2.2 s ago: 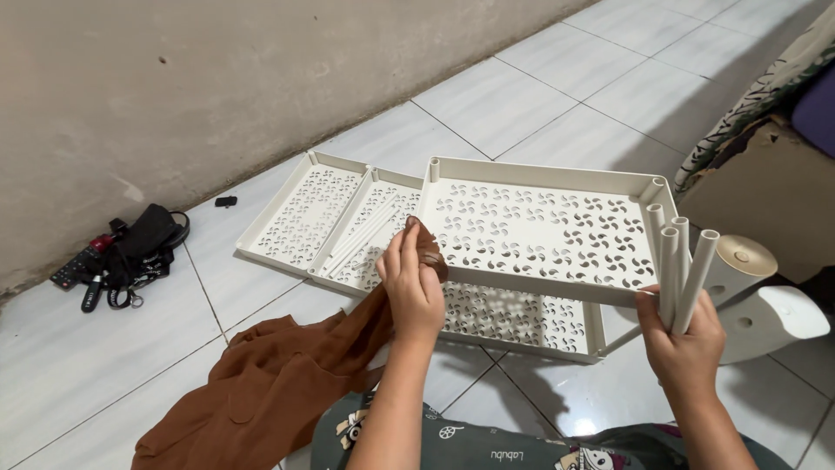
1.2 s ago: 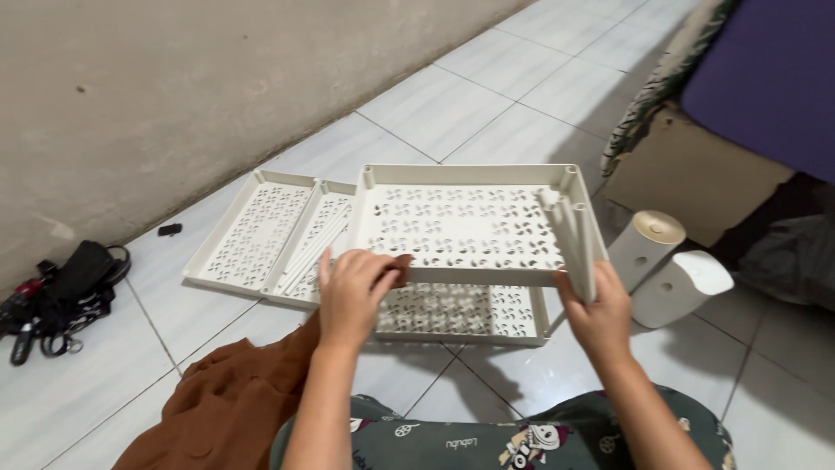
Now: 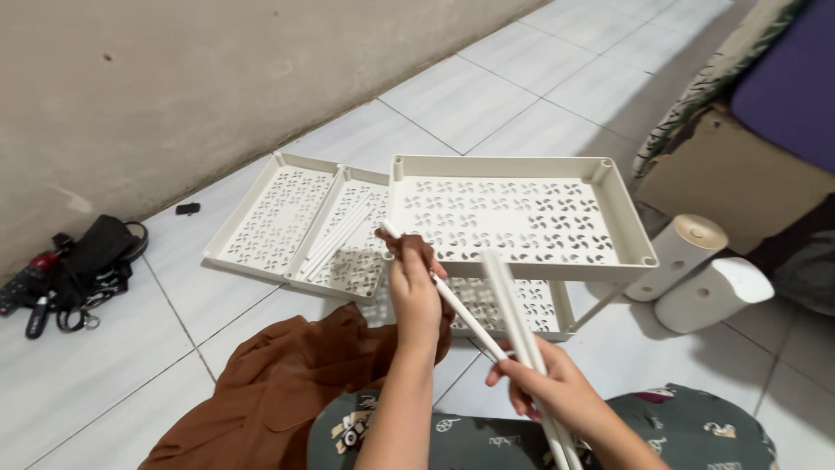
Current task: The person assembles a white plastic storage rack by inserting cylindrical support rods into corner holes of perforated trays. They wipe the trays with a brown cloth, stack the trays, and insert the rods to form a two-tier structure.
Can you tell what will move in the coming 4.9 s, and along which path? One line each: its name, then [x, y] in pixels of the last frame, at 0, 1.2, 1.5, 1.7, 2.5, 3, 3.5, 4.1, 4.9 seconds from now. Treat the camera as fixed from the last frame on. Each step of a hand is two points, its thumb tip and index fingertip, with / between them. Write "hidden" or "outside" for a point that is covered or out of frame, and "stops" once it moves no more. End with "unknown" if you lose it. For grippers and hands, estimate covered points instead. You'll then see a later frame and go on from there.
brown cloth: [290, 379] [286, 387] [286, 386] [285, 385] [286, 383] [275, 393] [281, 384] [290, 384] [292, 384]
bunch of white plastic rods: [528, 359] [526, 348] [520, 338] [525, 334] [529, 358] [517, 349] [536, 333] [529, 335] [529, 317]
white plastic rod: [457, 307] [435, 284] [427, 285] [427, 286] [431, 299] [423, 285] [425, 278] [440, 268] [451, 245]
left hand: [408, 246]/[434, 264] [429, 272]/[450, 275] [408, 267]/[431, 264] [386, 265]/[422, 270] [390, 272]/[411, 259] [408, 266]/[430, 274] [410, 262]/[438, 273] [443, 271]/[469, 281] [483, 282]/[490, 282]
right hand: [507, 362]/[495, 353] [496, 346]/[487, 346] [482, 348]/[484, 338] [495, 341]/[491, 346] [505, 341]/[508, 370] [492, 335]/[481, 352] [498, 336]/[492, 354] [493, 331]/[488, 341] [503, 313]/[498, 330]

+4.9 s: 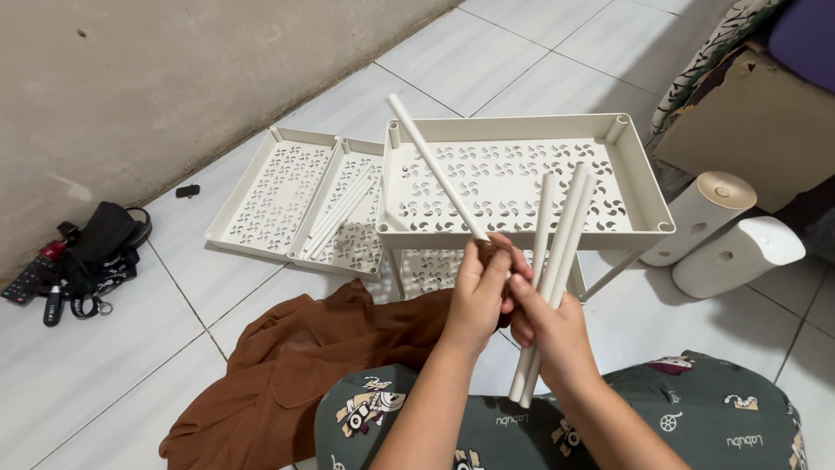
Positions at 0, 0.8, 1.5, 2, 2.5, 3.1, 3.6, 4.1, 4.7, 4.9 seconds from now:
bunch of white plastic rods: [548, 285] [572, 276] [555, 274] [550, 275] [543, 276] [545, 262] [546, 267] [565, 300] [544, 299] [542, 296]
white plastic rod: [462, 209] [467, 206] [462, 211] [461, 224] [464, 234] [465, 222] [466, 224] [457, 261] [450, 272] [448, 266]
left hand: [497, 248]/[505, 248] [519, 262]/[516, 241] [506, 265]/[501, 254] [498, 264]/[495, 256] [484, 247]/[488, 256] [500, 255]/[497, 256] [502, 261]/[498, 257] [431, 229]/[459, 251] [433, 246]/[436, 238] [410, 232]/[421, 222]
right hand: [519, 281]/[513, 298] [520, 283]/[522, 289] [512, 287]/[509, 293] [508, 290]/[508, 294] [503, 292]/[504, 298] [508, 279]/[508, 288] [508, 284]/[510, 292] [533, 318]/[527, 328] [510, 306]/[514, 320] [513, 310]/[512, 316]

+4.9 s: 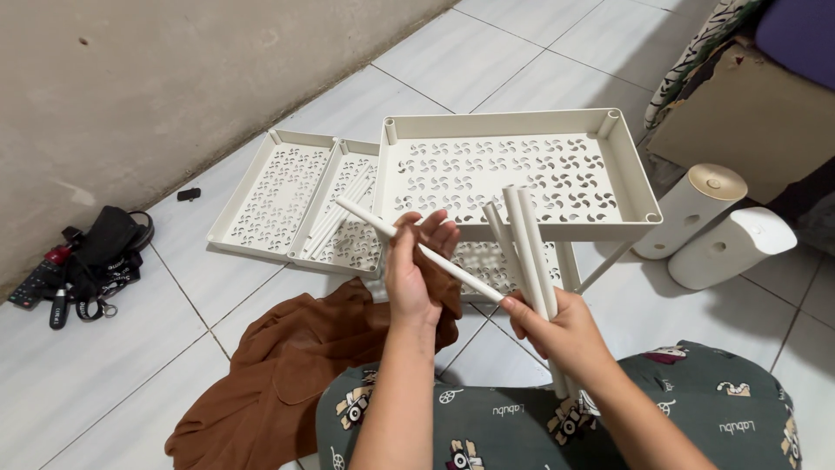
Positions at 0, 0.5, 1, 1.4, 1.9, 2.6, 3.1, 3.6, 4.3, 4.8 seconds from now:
brown cloth: [300, 359] [302, 356] [295, 349] [307, 329] [306, 334] [276, 357] [277, 358] stops
bunch of white plastic rods: [536, 290] [550, 289] [681, 209] [601, 174] [509, 264] [539, 310] [549, 308] [568, 299] [560, 302] [542, 306]
white plastic rod: [444, 262] [445, 268] [529, 191] [494, 188] [465, 199] stops
white plastic rod: hidden hidden hidden hidden [479, 258] [443, 282] [446, 278] [459, 283] [466, 288] [439, 287]
left hand: [405, 230]/[416, 219] [402, 228]/[393, 207] [314, 237]/[331, 228] [364, 237]/[363, 213] [414, 223]/[416, 218] [355, 229]/[377, 239] [351, 225]/[370, 228] [340, 229]/[369, 234] [347, 231]/[337, 215] [339, 229]/[340, 210]
right hand: [508, 304]/[507, 311] [520, 315]/[519, 305] [620, 227]/[617, 226] [573, 194]/[581, 185] [487, 259]/[480, 263] [519, 314]/[502, 313] [527, 314]/[518, 309] [534, 319]/[531, 302] [534, 324]/[532, 315] [520, 325]/[517, 323]

